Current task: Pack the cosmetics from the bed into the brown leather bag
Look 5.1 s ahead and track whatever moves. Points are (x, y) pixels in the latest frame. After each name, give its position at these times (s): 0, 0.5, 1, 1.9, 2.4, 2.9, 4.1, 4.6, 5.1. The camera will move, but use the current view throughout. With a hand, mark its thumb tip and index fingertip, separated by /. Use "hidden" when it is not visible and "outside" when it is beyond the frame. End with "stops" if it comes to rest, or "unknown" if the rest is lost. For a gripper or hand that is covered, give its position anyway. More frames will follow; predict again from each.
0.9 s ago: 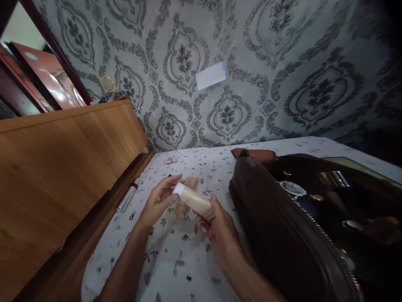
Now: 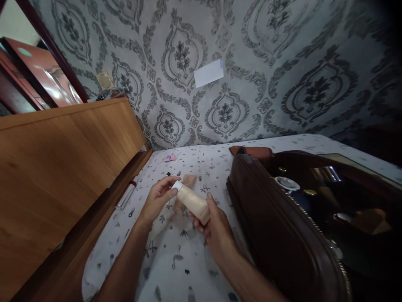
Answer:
cream tube with white cap: (192, 201) (189, 202) (190, 203) (191, 204) (190, 199) (185, 197) (297, 161) (294, 166) (295, 174)
left hand: (177, 188)/(180, 181) (172, 180)/(180, 184) (175, 183)/(183, 185) (177, 188)/(182, 185) (172, 186)/(178, 178) (172, 182)/(176, 178) (312, 135)/(287, 140) (310, 144)/(285, 145) (311, 168)/(290, 161)
right hand: (206, 191)/(196, 203) (204, 193)/(194, 204) (206, 190)/(196, 207) (205, 191)/(198, 206) (208, 194)/(193, 200) (189, 208)/(197, 191) (188, 211)/(191, 211) stops

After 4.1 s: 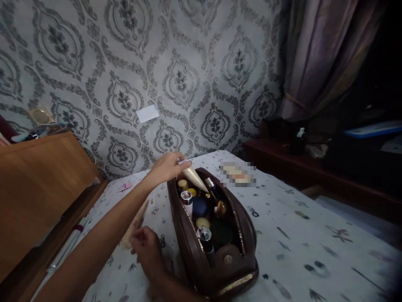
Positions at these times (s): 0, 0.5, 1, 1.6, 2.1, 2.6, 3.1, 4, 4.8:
cream tube with white cap: (193, 177) (196, 179) (199, 185) (201, 185) (201, 186) (201, 185) stops
left hand: (191, 162)/(185, 165) (195, 166)/(188, 167) (201, 180)/(194, 177) (204, 186)/(198, 181) (199, 189)/(198, 183) (198, 186)/(199, 183) (197, 189)/(199, 182) (153, 186)/(156, 187) (108, 224)/(112, 222)
right hand: (130, 239)/(134, 238) (129, 240)/(133, 239) (131, 242)/(133, 241) (128, 241)/(133, 243) (130, 244)/(132, 244) (128, 243)/(131, 244) (129, 244)/(131, 244) (129, 239)/(132, 248) (127, 238)/(132, 248)

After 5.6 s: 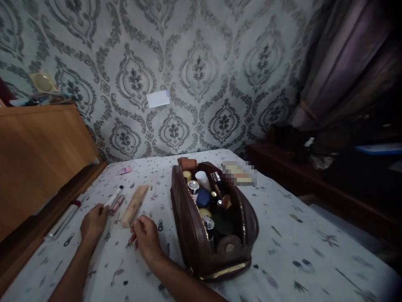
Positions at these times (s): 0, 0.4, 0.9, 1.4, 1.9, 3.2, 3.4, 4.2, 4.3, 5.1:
small white tube with black cap: (114, 198) (114, 197) (120, 193) (138, 205) (129, 214) (213, 189) (213, 192) (211, 204) stops
left hand: (107, 206)/(105, 213) (110, 204)/(108, 210) (117, 204)/(118, 206) (135, 235)/(139, 231) (134, 202)/(128, 198) (215, 179)/(224, 176) (211, 182)/(224, 183) (209, 195)/(217, 196) (209, 197)/(218, 197) (214, 196)/(219, 197)
right hand: (133, 221)/(131, 229) (133, 220)/(132, 227) (132, 216)/(129, 226) (133, 211)/(128, 222) (125, 225)/(123, 226) (126, 224)/(127, 230) (126, 226)/(127, 231) (128, 231)/(127, 230) stops

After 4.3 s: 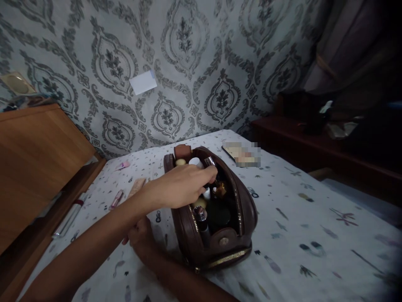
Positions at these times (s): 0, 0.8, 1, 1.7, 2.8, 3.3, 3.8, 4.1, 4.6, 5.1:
pink lip gloss tube: (117, 200) (117, 200) (117, 200) hidden (111, 199) (127, 205) (129, 207) (124, 206) (120, 210) (116, 209)
left hand: (200, 186)/(210, 184) (205, 185)/(211, 184) (188, 170)/(195, 171) (113, 199)/(118, 196) (111, 204)/(113, 198) (126, 212)/(129, 203) (127, 212)/(129, 205) (118, 207)/(124, 206) (110, 205)/(117, 199) (105, 205)/(115, 196)
right hand: (125, 226)/(122, 225) (123, 225)/(123, 225) (124, 223)/(125, 228) (119, 216)/(124, 226) (121, 220)/(124, 223) (113, 225)/(120, 211) (116, 222)/(119, 216) (118, 220)/(125, 219) (109, 221)/(126, 217) (111, 222)/(123, 215)

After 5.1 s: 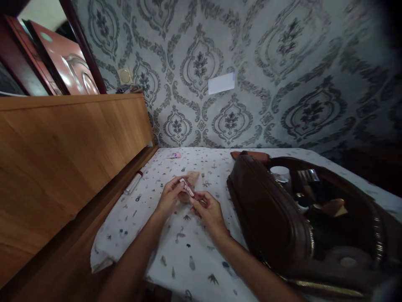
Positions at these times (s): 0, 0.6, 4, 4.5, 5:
pink lip gloss tube: (187, 189) (190, 189) (194, 192) (194, 192) (203, 187)
right hand: (189, 197)/(193, 196) (192, 199)/(196, 198) (191, 198)/(195, 202) (191, 198)/(194, 202) (201, 192)/(198, 192)

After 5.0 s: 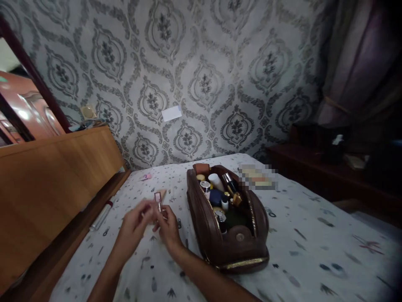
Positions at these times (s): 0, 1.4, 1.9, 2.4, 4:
pink lip gloss tube: (159, 204) hidden hidden (208, 176) hidden
right hand: (156, 210)/(156, 210) (156, 215)/(156, 217) (155, 213)/(154, 218) (155, 214)/(153, 218) (156, 215)/(156, 218)

